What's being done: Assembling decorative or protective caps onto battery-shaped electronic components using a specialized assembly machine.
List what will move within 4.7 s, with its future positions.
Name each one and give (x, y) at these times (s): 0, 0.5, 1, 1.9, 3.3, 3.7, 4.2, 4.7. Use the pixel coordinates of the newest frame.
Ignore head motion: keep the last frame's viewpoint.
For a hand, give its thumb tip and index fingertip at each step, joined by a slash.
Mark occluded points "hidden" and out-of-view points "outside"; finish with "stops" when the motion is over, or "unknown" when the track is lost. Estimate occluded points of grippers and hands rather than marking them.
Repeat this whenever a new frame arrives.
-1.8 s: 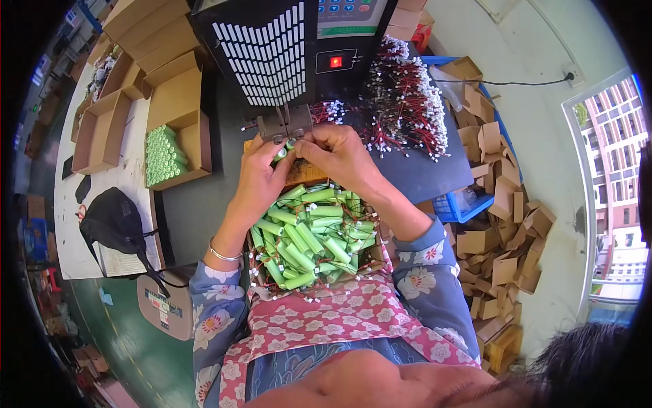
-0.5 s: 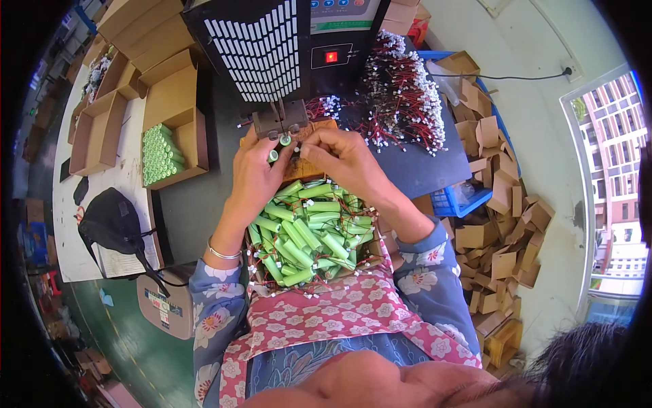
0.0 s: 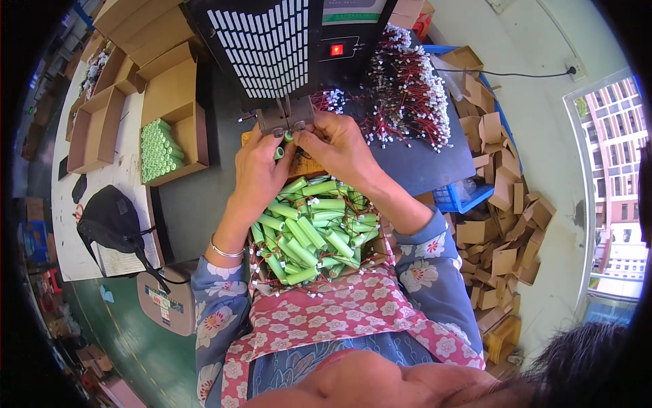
green cylindrical battery: (288, 137) (286, 186) hidden hidden hidden hidden hidden hidden
green cylindrical battery: (278, 153) (259, 202) (255, 197) (266, 147) (292, 136) stops
red-black wire with white connector: hidden hidden hidden (405, 127) (318, 134) (301, 138) (300, 132) (343, 139)
left hand: (290, 145)/(290, 129) (287, 187)/(282, 171) (295, 212)/(291, 187) (280, 147)/(277, 140) (295, 145)/(297, 133) (293, 148)/(295, 129) (295, 145)/(295, 126) (292, 143)/(293, 130)
right hand: (298, 135)/(304, 140) (391, 144)/(387, 141) (366, 159)/(367, 153) (408, 118)/(405, 117) (331, 139)/(331, 139) (302, 138)/(309, 143) (301, 132)/(305, 135) (345, 142)/(345, 134)

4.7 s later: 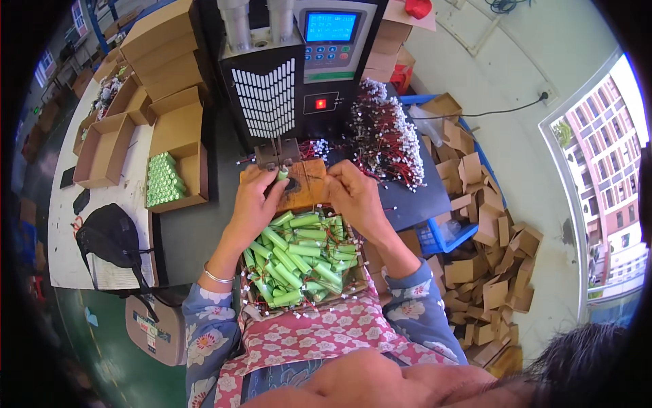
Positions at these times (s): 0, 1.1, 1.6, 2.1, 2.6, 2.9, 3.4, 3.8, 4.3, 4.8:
green cylindrical battery: (282, 174) (282, 175) (285, 195) (282, 250) stops
green cylindrical battery: hidden hidden hidden hidden hidden hidden (215, 158) (267, 174) (283, 176) (282, 176)
green cylindrical battery: hidden hidden hidden hidden hidden hidden (206, 160) (257, 180) (274, 183) (273, 181)
red-black wire with white connector: (326, 178) (289, 175) (294, 191) hidden hidden hidden hidden hidden hidden hidden
red-black wire with white connector: hidden hidden hidden hidden hidden (388, 196) (381, 188) (290, 178) (290, 175) (289, 173)
left hand: (283, 181)/(284, 171) (285, 184)/(288, 168) (284, 198)/(283, 179) (179, 187)/(180, 184) (184, 196)/(184, 190) (182, 194)/(181, 190) (217, 168)/(216, 154) (269, 185)/(272, 172) (281, 185)/(285, 169) (282, 182)/(284, 165)
right hand: (328, 181)/(328, 174) (289, 172)/(296, 180) (300, 195)/(304, 196) (399, 188)/(398, 187) (378, 206)/(375, 200) (388, 203)/(392, 200) (385, 193)/(382, 190) (298, 183)/(299, 180) (293, 177)/(294, 180) (295, 175)/(297, 173)

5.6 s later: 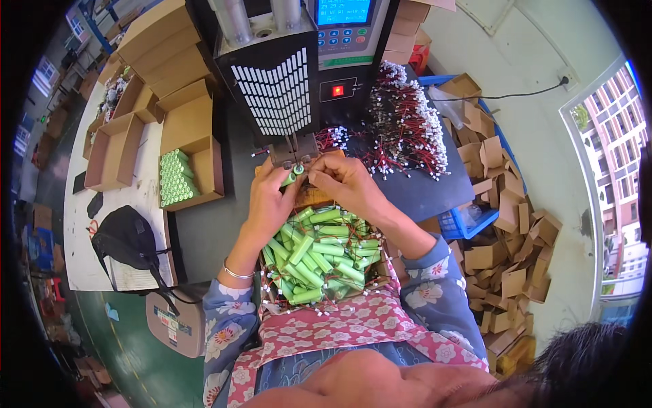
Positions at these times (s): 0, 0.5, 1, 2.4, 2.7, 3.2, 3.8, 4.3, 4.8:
green cylindrical battery: (297, 170) (296, 171) (317, 227) (349, 267) stops
green cylindrical battery: (288, 180) (290, 180) (291, 236) (276, 171) (291, 173) (302, 171) stops
red-black wire with white connector: hidden hidden hidden (431, 170) (357, 175) (308, 173) (305, 170) (315, 185) (305, 172)
left hand: (298, 177)/(301, 162) (296, 178)/(299, 160) (313, 236)/(309, 218) (285, 172)/(285, 165) (297, 181)/(298, 169) stops
right hand: (312, 177)/(313, 179) (305, 168)/(307, 170) (394, 181)/(390, 179) (424, 187)/(423, 179) (370, 180)/(366, 169) (309, 172)/(307, 174) (315, 171)/(311, 167) (325, 193)/(318, 193) (306, 169)/(306, 174)

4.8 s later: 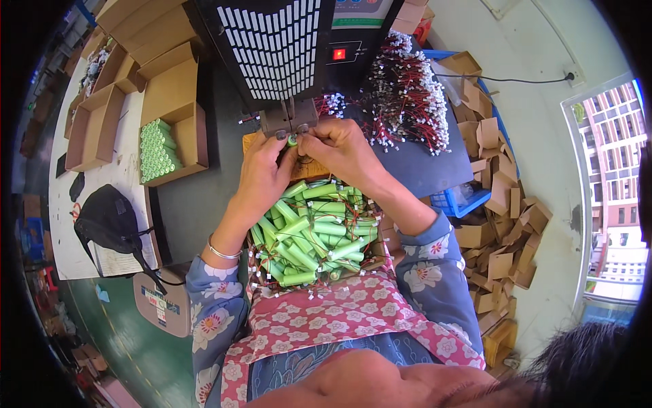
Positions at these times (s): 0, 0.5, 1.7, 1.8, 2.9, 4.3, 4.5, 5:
green cylindrical battery: (292, 141) (293, 138) (360, 261) (353, 255) (358, 257) stops
green cylindrical battery: hidden hidden hidden hidden hidden (277, 140) (280, 141) (292, 139)
green cylindrical battery: hidden hidden hidden hidden hidden (268, 149) (271, 146) (283, 146)
red-black wire with white connector: (301, 143) (302, 141) (373, 250) (366, 245) hidden hidden hidden hidden
red-black wire with white connector: hidden hidden hidden hidden (417, 127) (366, 148) (326, 147) (300, 140)
left hand: (294, 149)/(292, 136) (297, 149)/(296, 135) (337, 283)/(341, 274) (330, 285)/(335, 276) (180, 168)/(180, 159) (281, 146)/(282, 137) (289, 149)/(291, 136) (291, 151)/(295, 134)
right hand: (301, 140)/(301, 146) (307, 140)/(309, 142) (391, 255)/(386, 250) (395, 241)/(390, 235) (415, 147)/(415, 141) (375, 155)/(373, 153) (338, 153)/(336, 151) (303, 141)/(304, 144)

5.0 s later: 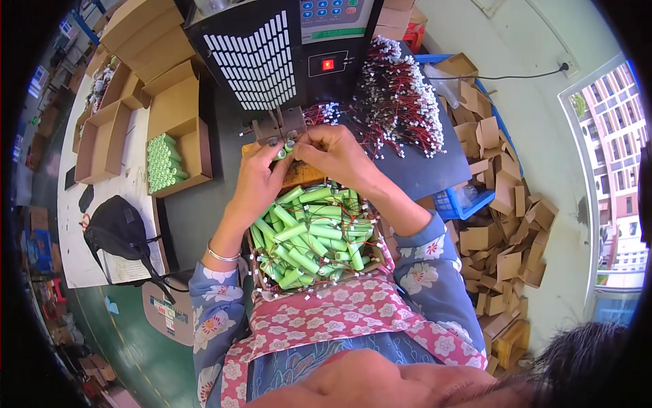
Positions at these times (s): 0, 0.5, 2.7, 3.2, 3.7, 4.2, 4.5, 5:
green cylindrical battery: (280, 154) (277, 154) (265, 165) (289, 227) (248, 167) (271, 147) (276, 145) (281, 138)
red-black wire with white connector: (295, 148) (286, 162) (304, 150) hidden hidden hidden hidden hidden
left hand: (288, 159)/(291, 142) (288, 155)/(289, 138) (287, 159)/(285, 147) (312, 237)/(311, 211) (257, 174)/(262, 167) (284, 146)/(285, 134) (286, 147)/(287, 134) (289, 142)/(280, 143)
right hand: (298, 149)/(300, 151) (296, 148)/(301, 151) (341, 126)/(339, 127) (388, 146)/(390, 140) (382, 146)/(384, 139) (396, 138)/(396, 130) (414, 140)/(415, 136) (394, 166)/(396, 169)

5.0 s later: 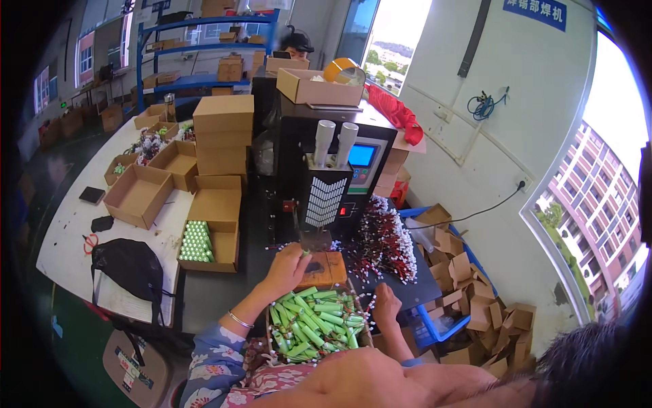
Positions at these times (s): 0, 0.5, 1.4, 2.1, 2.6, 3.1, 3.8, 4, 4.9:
green cylindrical battery: (305, 253) (308, 255) (311, 259) (309, 259) (309, 259) (308, 261) (329, 313) hidden hidden
left hand: (310, 256)/(303, 257) (311, 259)/(308, 255) (311, 266)/(314, 256) (308, 264)/(309, 256) (311, 263)/(312, 255) (308, 268)/(309, 258) (326, 324)/(330, 313) (332, 323)/(334, 313) (209, 261)/(209, 256)
right hand: (379, 289)/(380, 292) (380, 288)/(382, 289) (320, 261)/(321, 264) (335, 268)/(331, 257) (325, 268)/(324, 268) (316, 260)/(316, 261) (379, 290)/(379, 290) (382, 282)/(384, 277) (389, 285)/(387, 278)

